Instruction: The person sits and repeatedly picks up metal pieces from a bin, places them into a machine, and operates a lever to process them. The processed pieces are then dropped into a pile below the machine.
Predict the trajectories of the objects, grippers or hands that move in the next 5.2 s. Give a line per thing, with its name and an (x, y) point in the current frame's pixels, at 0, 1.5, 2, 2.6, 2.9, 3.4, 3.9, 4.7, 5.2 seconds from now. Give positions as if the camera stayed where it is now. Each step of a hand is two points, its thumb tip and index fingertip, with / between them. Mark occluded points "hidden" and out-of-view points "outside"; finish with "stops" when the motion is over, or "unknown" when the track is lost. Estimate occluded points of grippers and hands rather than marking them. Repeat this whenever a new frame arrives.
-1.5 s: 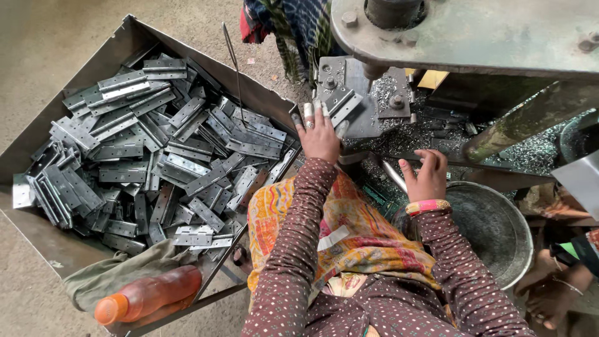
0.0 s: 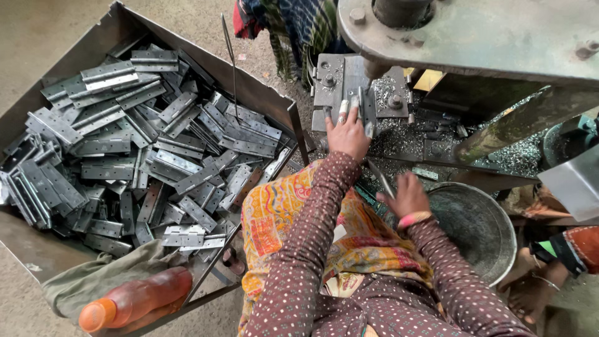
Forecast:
steel hinge: (361, 106) (354, 76) (359, 69) (359, 69) (359, 69) (359, 69) (359, 69) (359, 69) hidden
steel hinge: hidden hidden hidden hidden hidden (278, 104) (349, 109) (363, 112) (358, 95)
metal machine lever: (382, 180) (387, 173) (391, 167) (389, 167) (388, 168) (384, 172) (384, 173) (384, 188) (382, 183)
left hand: (364, 131)/(357, 127) (355, 112)/(354, 117) (271, 135)/(270, 128) (249, 170)/(249, 162) (255, 170)/(250, 163) (290, 116)/(288, 113) (349, 122)/(326, 105) (358, 141)/(354, 140) (359, 131)/(353, 128)
right hand: (381, 191)/(399, 178) (385, 193)/(401, 187) (390, 188)/(408, 183) (387, 186)/(404, 181) (386, 188)/(405, 184) (383, 191)/(398, 187) (382, 191)/(397, 184) (382, 204)/(397, 202) (380, 205)/(395, 202)

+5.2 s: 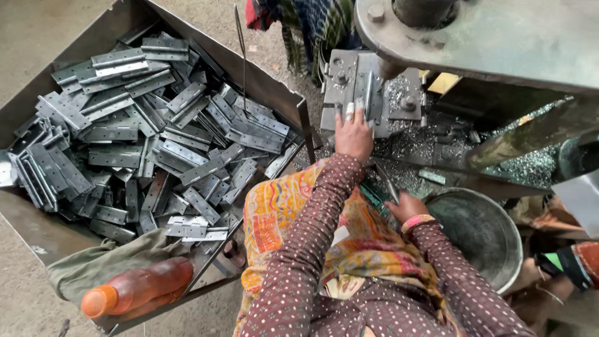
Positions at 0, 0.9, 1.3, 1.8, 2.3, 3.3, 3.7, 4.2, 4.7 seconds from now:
steel hinge: (369, 95) (364, 76) (366, 103) (375, 114) (368, 116) (368, 103) (366, 85) (362, 77) (371, 71)
steel hinge: (200, 172) (200, 172) (200, 172) (200, 172) (200, 172) (200, 172) (200, 172) (200, 172) (224, 151)
metal machine lever: (388, 185) (385, 190) (386, 164) (394, 175) (392, 177) (385, 184) (384, 187) (393, 189) (400, 173)
left hand: (368, 131)/(362, 128) (366, 109)/(359, 119) (369, 142)/(371, 136) (379, 130)/(379, 124) (367, 139)/(362, 135) (366, 131)/(362, 125) (366, 127)/(363, 124) (366, 119)/(366, 117) (204, 164)/(200, 150)
right hand: (386, 207)/(401, 205) (383, 200)/(396, 196) (395, 165)/(412, 158) (405, 166)/(425, 159) (397, 173)/(413, 165) (387, 201)/(402, 195) (383, 203)/(395, 198) (392, 207)/(405, 203) (399, 194)/(419, 194)

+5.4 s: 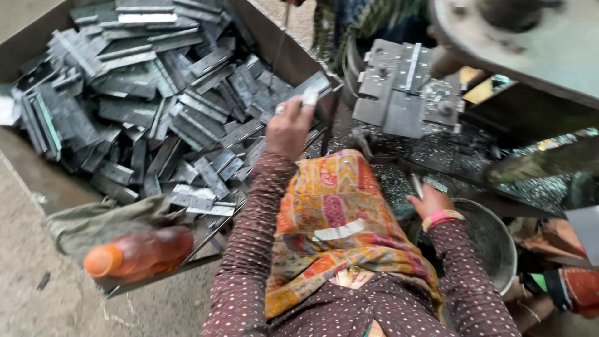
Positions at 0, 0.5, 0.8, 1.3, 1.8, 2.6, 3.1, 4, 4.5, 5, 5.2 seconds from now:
steel hinge: (307, 94) (411, 115) (420, 113) (417, 116) (417, 98) (417, 78) (419, 124) (414, 111) (415, 113) (417, 96) (417, 89)
metal machine lever: (416, 184) (414, 180) (415, 175) (410, 181) (409, 187) (404, 194) (426, 180) (427, 182) (407, 188) (408, 186) (411, 180)
left hand: (302, 119)/(308, 105) (407, 137)/(384, 122) (409, 141)/(401, 138) (403, 143)/(398, 137) (404, 129)/(399, 127) (409, 109)/(399, 114) (407, 153)/(405, 145) (403, 141)/(398, 136) (401, 139)/(396, 136) (403, 130)/(399, 128) (406, 121)/(403, 120)
right hand: (408, 198)/(425, 194) (408, 198)/(426, 194) (410, 193)/(429, 191) (408, 201)/(424, 197) (404, 203)/(419, 200) (402, 208)/(414, 208) (436, 170)/(452, 167) (434, 178)/(452, 173) (406, 208)/(422, 199) (405, 202)/(418, 198) (408, 199)/(422, 195)

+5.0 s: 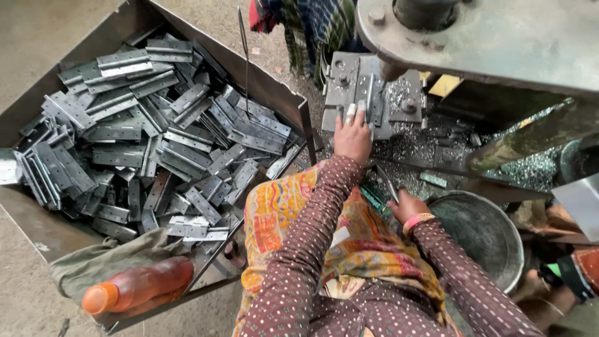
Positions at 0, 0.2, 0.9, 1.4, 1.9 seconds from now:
steel hinge: (370, 98) (370, 91) (368, 79) (363, 72) (363, 72)
metal machine lever: (388, 184) (390, 177) (387, 192) (400, 172) (404, 169)
left hand: (366, 132)/(363, 130) (368, 122)/(367, 122) (372, 113)/(369, 117) (266, 136)/(263, 133) (246, 174)/(239, 162)
right hand: (388, 200)/(401, 194) (389, 197)/(403, 191) (386, 204)/(399, 204) (398, 192)/(415, 187) (402, 189)/(420, 183)

